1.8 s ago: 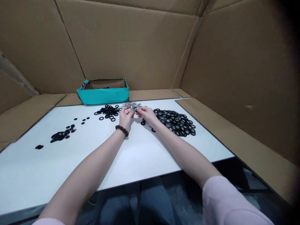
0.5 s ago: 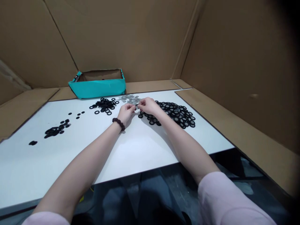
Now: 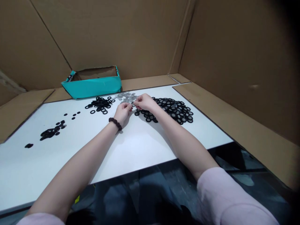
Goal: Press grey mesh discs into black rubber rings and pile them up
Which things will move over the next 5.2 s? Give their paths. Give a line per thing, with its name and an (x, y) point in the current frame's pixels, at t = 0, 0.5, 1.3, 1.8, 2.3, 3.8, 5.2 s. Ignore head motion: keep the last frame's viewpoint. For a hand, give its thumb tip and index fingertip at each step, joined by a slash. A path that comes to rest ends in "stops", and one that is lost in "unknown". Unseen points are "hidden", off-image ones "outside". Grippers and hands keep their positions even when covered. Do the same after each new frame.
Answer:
right hand: (134, 103)/(135, 107) (132, 107)/(133, 108) (131, 104)/(132, 106) (129, 108)/(133, 106) (132, 106)/(133, 108) stops

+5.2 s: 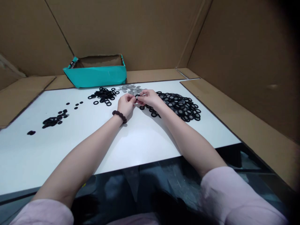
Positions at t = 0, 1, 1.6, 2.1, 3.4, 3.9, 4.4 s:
black rubber ring: (137, 97) (136, 99) (138, 100) (140, 102) (153, 94) (152, 93) hidden
grey mesh disc: (137, 97) (136, 99) (138, 100) hidden (153, 94) (152, 93) hidden
left hand: (135, 98)/(135, 99) (138, 102)/(137, 97) (140, 103)/(139, 97) (141, 104)/(144, 97) (106, 95)/(109, 93) (106, 95)/(109, 94) (104, 90)/(106, 86)
right hand: (136, 98)/(139, 97) (136, 101)/(140, 101) (138, 103)/(141, 102) (138, 103)/(139, 103) (153, 93)/(151, 95) (151, 91)/(150, 94) (150, 89)/(148, 92)

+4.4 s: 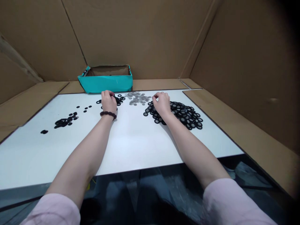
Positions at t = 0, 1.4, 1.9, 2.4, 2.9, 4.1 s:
black rubber ring: (113, 96) (146, 97) (151, 96) (148, 95) (138, 100) (141, 109)
grey mesh disc: hidden hidden (132, 98) (130, 94) (137, 103) (140, 110)
left hand: (112, 96)/(114, 93) (133, 102)/(133, 102) (132, 100)/(133, 102) (130, 97)/(132, 101) (137, 103)/(136, 109) (141, 110)/(139, 113)
right hand: (154, 97)/(152, 99) (148, 97)/(146, 98) (153, 95)/(151, 96) (148, 94)/(148, 98) (138, 99)/(139, 103) (140, 112)/(142, 113)

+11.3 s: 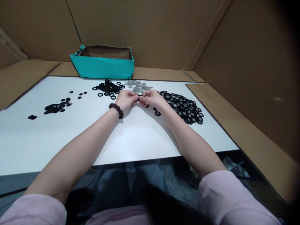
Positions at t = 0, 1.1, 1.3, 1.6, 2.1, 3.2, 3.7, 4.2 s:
black rubber ring: (140, 97) (141, 98) (141, 98) (141, 99) (140, 99) (141, 99) (150, 92) (163, 92)
grey mesh disc: (140, 97) (141, 98) (141, 98) (141, 99) (140, 99) (141, 99) (150, 92) (163, 92)
black rubber ring: (100, 94) (100, 94) (100, 94) (100, 94) (100, 94) (100, 94) (100, 94) (92, 90)
left hand: (139, 98)/(138, 98) (143, 101)/(143, 96) (143, 102)/(143, 95) (144, 102)/(144, 96) (143, 102)/(143, 96) (142, 103)/(142, 98) (122, 91)/(123, 87) (105, 90)/(104, 92)

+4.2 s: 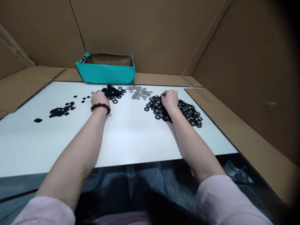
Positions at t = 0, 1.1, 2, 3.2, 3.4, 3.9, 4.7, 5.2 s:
black rubber ring: (95, 94) (142, 94) (139, 99) (142, 99) (143, 99) (145, 98) (152, 93) (149, 95)
left hand: (107, 94)/(106, 96) (118, 95)/(121, 95) (136, 99)/(138, 99) (118, 93)/(121, 94) (112, 89)/(115, 88) (67, 94)/(67, 92) (135, 97)/(136, 98) (133, 96)/(134, 96)
right hand: (163, 95)/(161, 96) (141, 95)/(141, 97) (139, 102)/(138, 103) (141, 100)/(140, 101) (141, 100)/(140, 102) (144, 97)/(142, 99) (148, 92)/(147, 93) (149, 94)/(144, 93)

